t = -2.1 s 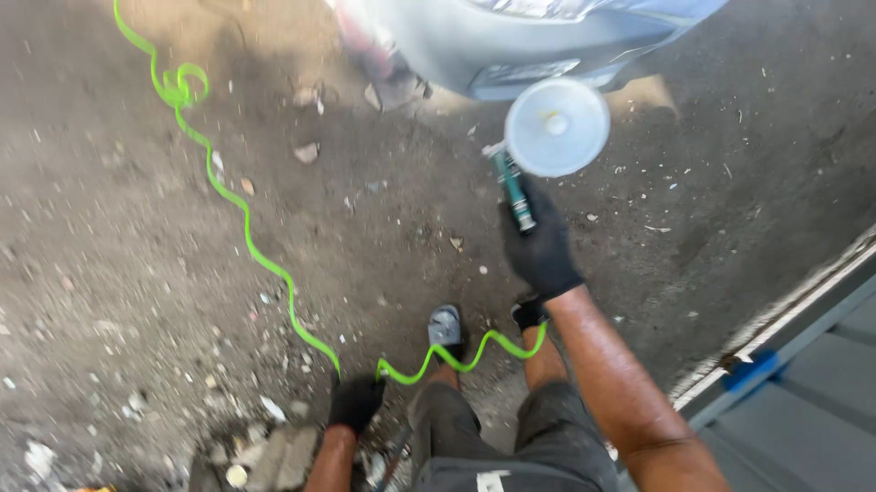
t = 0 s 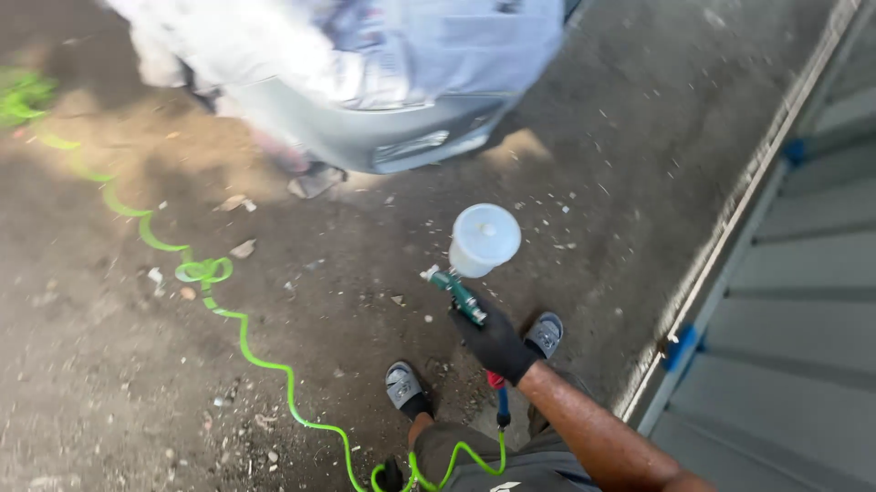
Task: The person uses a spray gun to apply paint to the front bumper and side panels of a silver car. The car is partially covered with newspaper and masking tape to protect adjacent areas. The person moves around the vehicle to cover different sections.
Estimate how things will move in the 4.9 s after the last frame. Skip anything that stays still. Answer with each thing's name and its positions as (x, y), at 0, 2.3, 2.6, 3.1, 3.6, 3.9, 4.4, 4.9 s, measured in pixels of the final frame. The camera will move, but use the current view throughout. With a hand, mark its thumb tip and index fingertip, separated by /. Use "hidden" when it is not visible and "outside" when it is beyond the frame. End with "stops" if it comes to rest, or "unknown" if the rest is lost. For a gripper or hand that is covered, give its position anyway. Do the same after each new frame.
green spray gun with white cup: (456, 287) (765, 54) (739, 78) (759, 66) (754, 71) (752, 73) (679, 9) outside
green coiled air hose: (281, 366) hidden (474, 276) (504, 222) (558, 179) (572, 180) (560, 144) (560, 124)
right hand: (455, 314)/(454, 298) (761, 80)/(751, 84) (733, 104)/(725, 101) (755, 89)/(749, 83) unknown

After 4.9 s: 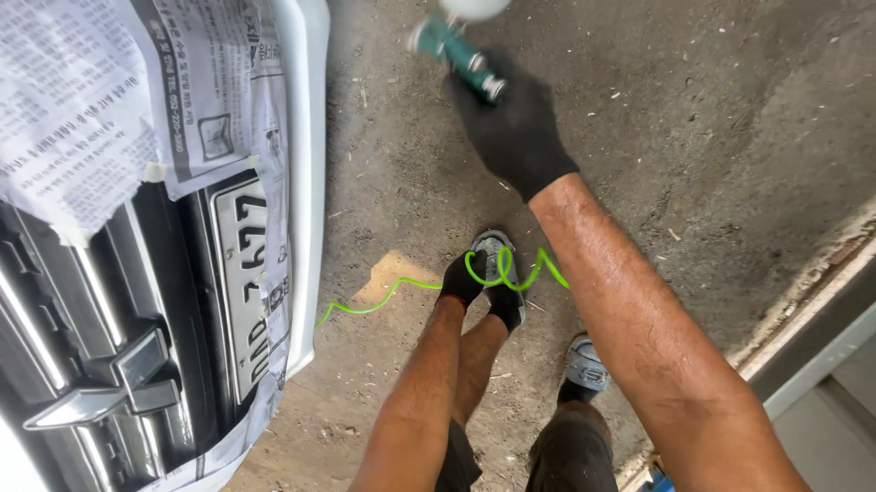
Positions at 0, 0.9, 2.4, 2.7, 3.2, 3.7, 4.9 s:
green spray gun with white cup: (454, 49) outside hidden outside hidden hidden hidden
green coiled air hose: (427, 286) (508, 197) (540, 19) (485, 4) outside outside outside
left hand: (485, 254)/(482, 259) (484, 183)/(480, 186) (519, 14)/(513, 32) outside outside outside outside
right hand: (450, 88)/(455, 75) outside unknown

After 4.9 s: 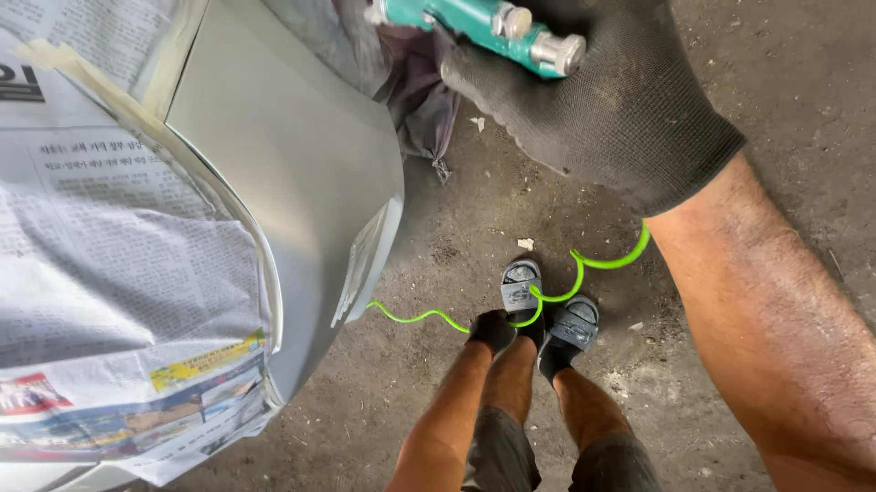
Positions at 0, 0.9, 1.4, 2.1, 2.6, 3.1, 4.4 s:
green spray gun with white cup: (465, 16) (499, 74) (521, 137) (459, 229) (503, 292) (516, 232) (512, 159)
green coiled air hose: (520, 324) (517, 353) (513, 357) (518, 353) (445, 370) (496, 373) (508, 366)
left hand: (515, 321)/(509, 323) (508, 342)/(502, 345) (503, 345)/(495, 351) (509, 343)/(501, 348) (501, 364)/(492, 367) (494, 358)/(484, 365) (499, 357)/(495, 364)
right hand: (482, 83)/(478, 47) (477, 106)/(492, 108) (515, 189)/(519, 180) (472, 268)/(479, 253) (511, 314)/(502, 298) (522, 242)/(516, 235) (508, 194)/(512, 181)

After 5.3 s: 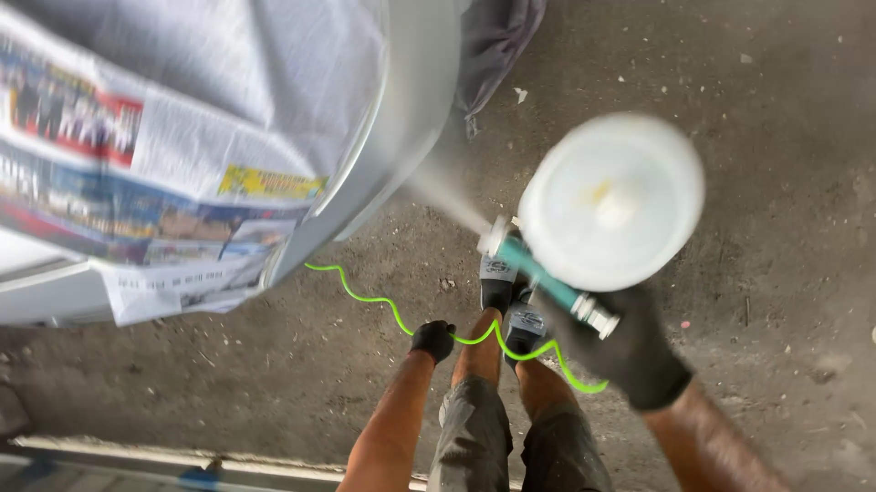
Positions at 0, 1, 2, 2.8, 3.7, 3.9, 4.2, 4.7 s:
green spray gun with white cup: (537, 268) (263, 460) outside outside outside outside outside outside
green coiled air hose: (465, 342) (305, 384) (115, 415) outside outside outside outside outside
left hand: (454, 326)/(448, 334) (355, 413)/(359, 411) (139, 469)/(148, 464) outside outside outside outside outside
right hand: (545, 300)/(547, 274) outside/(263, 470) outside outside outside outside outside outside

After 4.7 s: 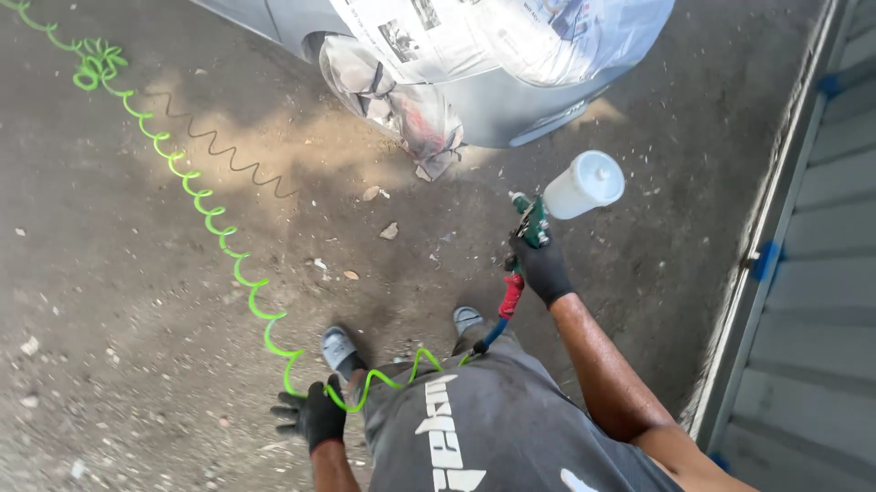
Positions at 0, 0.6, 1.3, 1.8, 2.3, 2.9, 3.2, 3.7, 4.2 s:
green spray gun with white cup: (535, 219) (460, 172) (484, 121) (334, 111) (114, 172) outside outside (288, 48) (348, 88)
green coiled air hose: (233, 253) (136, 192) (195, 62) (215, 109) (88, 107) outside outside (140, 22) (197, 61)
left hand: (336, 383)/(321, 389) (227, 278)/(216, 284) (238, 146)/(212, 149) (200, 66)/(176, 55) (100, 66)/(96, 55) outside outside outside (168, 10)/(146, 0)
right hand: (513, 242)/(516, 240) (434, 178)/(437, 180) (464, 116)/(468, 125) (312, 103)/(331, 114) (96, 156)/(122, 175) outside outside (270, 39)/(284, 52) (336, 78)/(343, 87)

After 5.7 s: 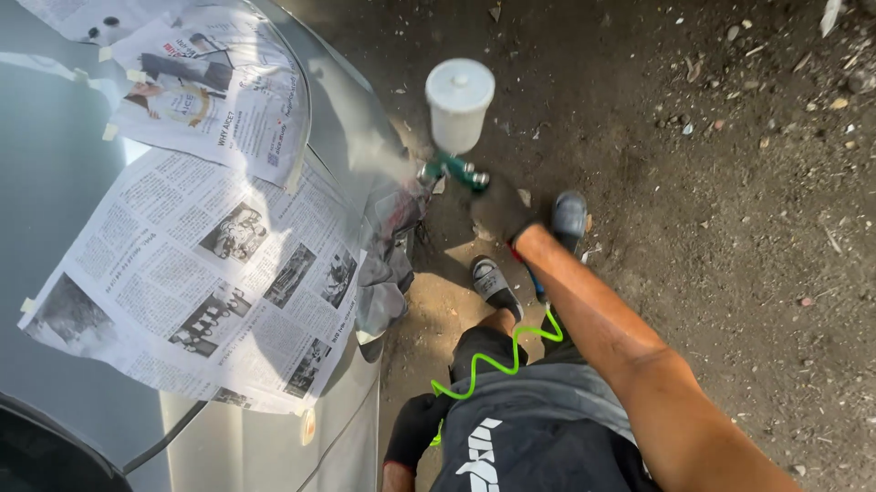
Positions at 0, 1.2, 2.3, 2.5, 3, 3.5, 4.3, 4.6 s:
green spray gun with white cup: (456, 165) (468, 79) (440, 24) (462, 44) outside (430, 62) (448, 143) (454, 68)
green coiled air hose: (482, 357) (531, 284) (507, 275) (529, 262) (513, 212) (491, 350) (522, 407) (510, 379)
left hand: (447, 396)/(441, 418) (530, 287)/(526, 313) (508, 291)/(499, 315) (517, 278)/(507, 299) (542, 236)/(535, 247) (563, 299)/(554, 312) (590, 379)/(584, 399) (574, 360)/(567, 380)
right hand: (451, 185)/(454, 187) (477, 89)/(471, 88) (440, 32)/(443, 32) (466, 48)/(465, 48) outside (450, 69)/(438, 57) (454, 158)/(455, 160) (451, 85)/(457, 95)

